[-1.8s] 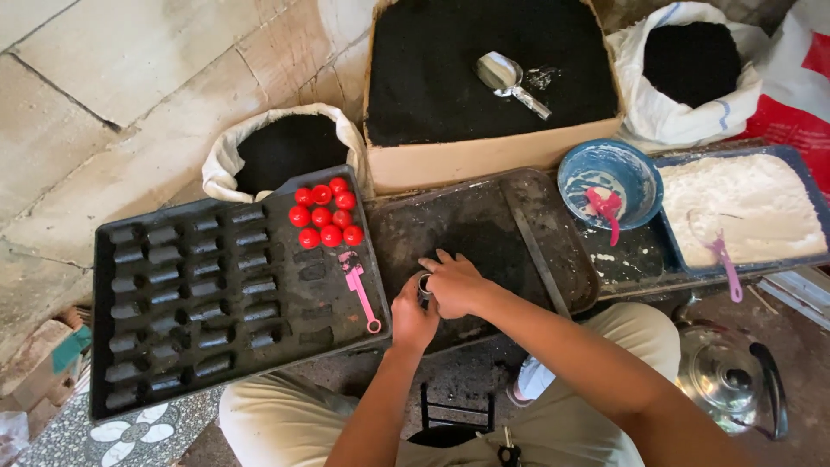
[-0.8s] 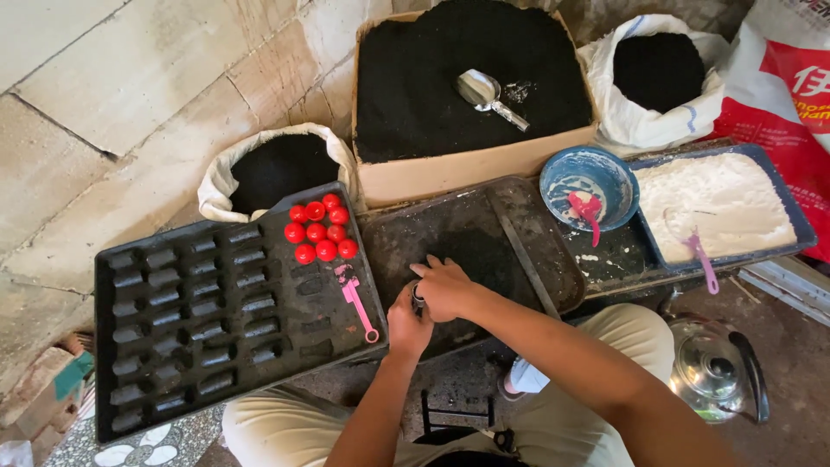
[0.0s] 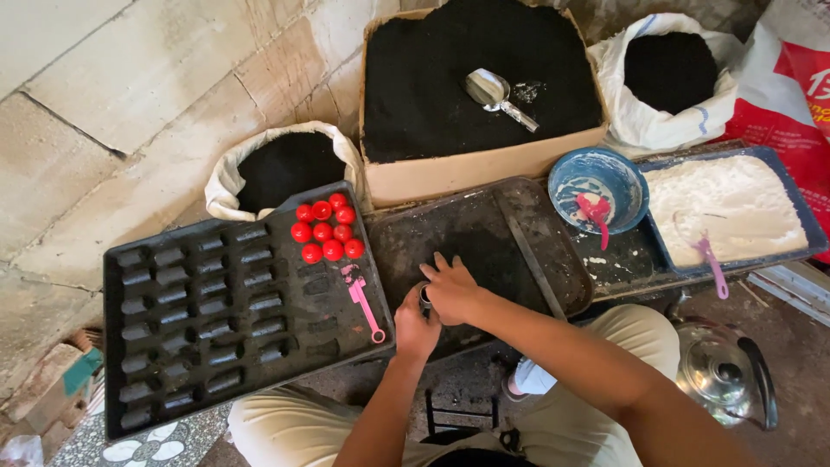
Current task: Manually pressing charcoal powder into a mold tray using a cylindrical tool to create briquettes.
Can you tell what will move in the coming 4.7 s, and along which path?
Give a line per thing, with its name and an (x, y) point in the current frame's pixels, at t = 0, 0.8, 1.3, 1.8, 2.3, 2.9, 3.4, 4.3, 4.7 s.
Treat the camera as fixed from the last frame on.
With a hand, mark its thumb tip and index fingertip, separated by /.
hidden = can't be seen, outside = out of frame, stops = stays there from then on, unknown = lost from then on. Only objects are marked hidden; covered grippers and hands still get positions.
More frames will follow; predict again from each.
right hand: (442, 312)/(442, 296) (439, 309)/(441, 299) (440, 303)/(429, 294) (494, 272)/(495, 252) (494, 262)/(491, 245) (504, 265)/(503, 266) (508, 264)/(503, 260) (421, 295)/(421, 285) (425, 297)/(424, 289)

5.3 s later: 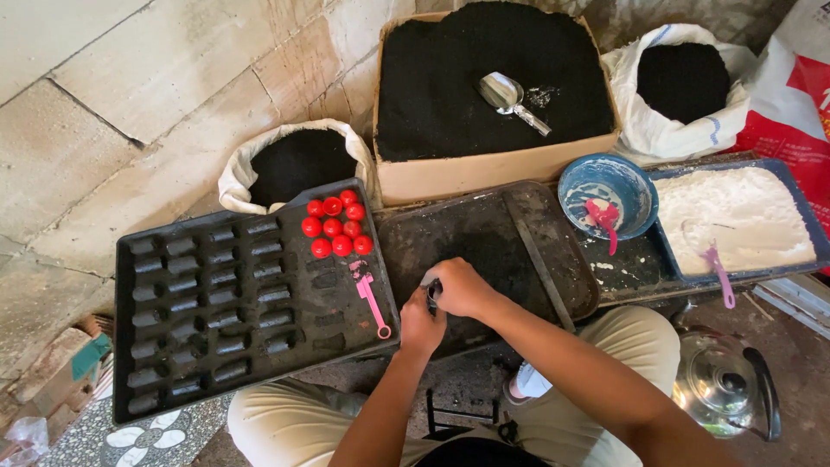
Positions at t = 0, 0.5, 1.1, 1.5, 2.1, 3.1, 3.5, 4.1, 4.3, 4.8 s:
right hand: (433, 295)/(430, 291) (452, 302)/(441, 299) (452, 310)/(443, 301) (454, 303)/(441, 293) (451, 306)/(441, 298) (453, 307)/(454, 303) (449, 303)/(452, 295) (447, 309)/(455, 303) (451, 309)/(457, 304) (444, 315)/(448, 302)

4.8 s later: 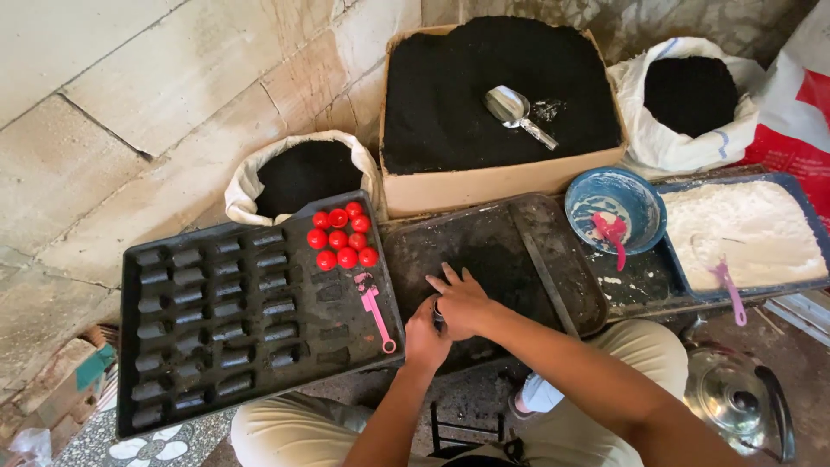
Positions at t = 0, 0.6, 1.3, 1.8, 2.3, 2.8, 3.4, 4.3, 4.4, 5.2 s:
right hand: (450, 330)/(454, 316) (455, 324)/(452, 313) (454, 324)/(456, 313) (455, 310)/(439, 301) (489, 273)/(493, 249) (483, 275)/(486, 256) (490, 278)/(488, 265) (488, 284)/(484, 283) (490, 283)/(489, 284) (437, 298)/(435, 289)

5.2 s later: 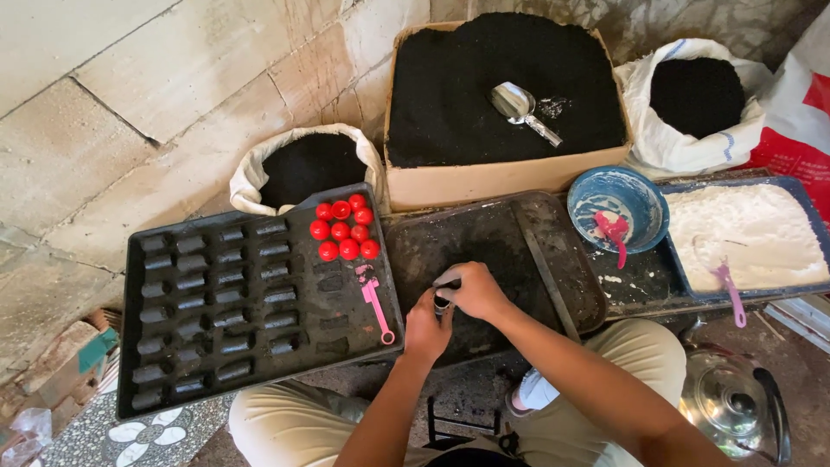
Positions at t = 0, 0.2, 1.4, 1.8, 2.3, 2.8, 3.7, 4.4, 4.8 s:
right hand: (438, 292)/(437, 282) (437, 295)/(436, 284) (446, 296)/(435, 289) (444, 295)/(435, 286) (440, 298)/(436, 289) (451, 295)/(443, 293) (458, 316)/(453, 306) stops

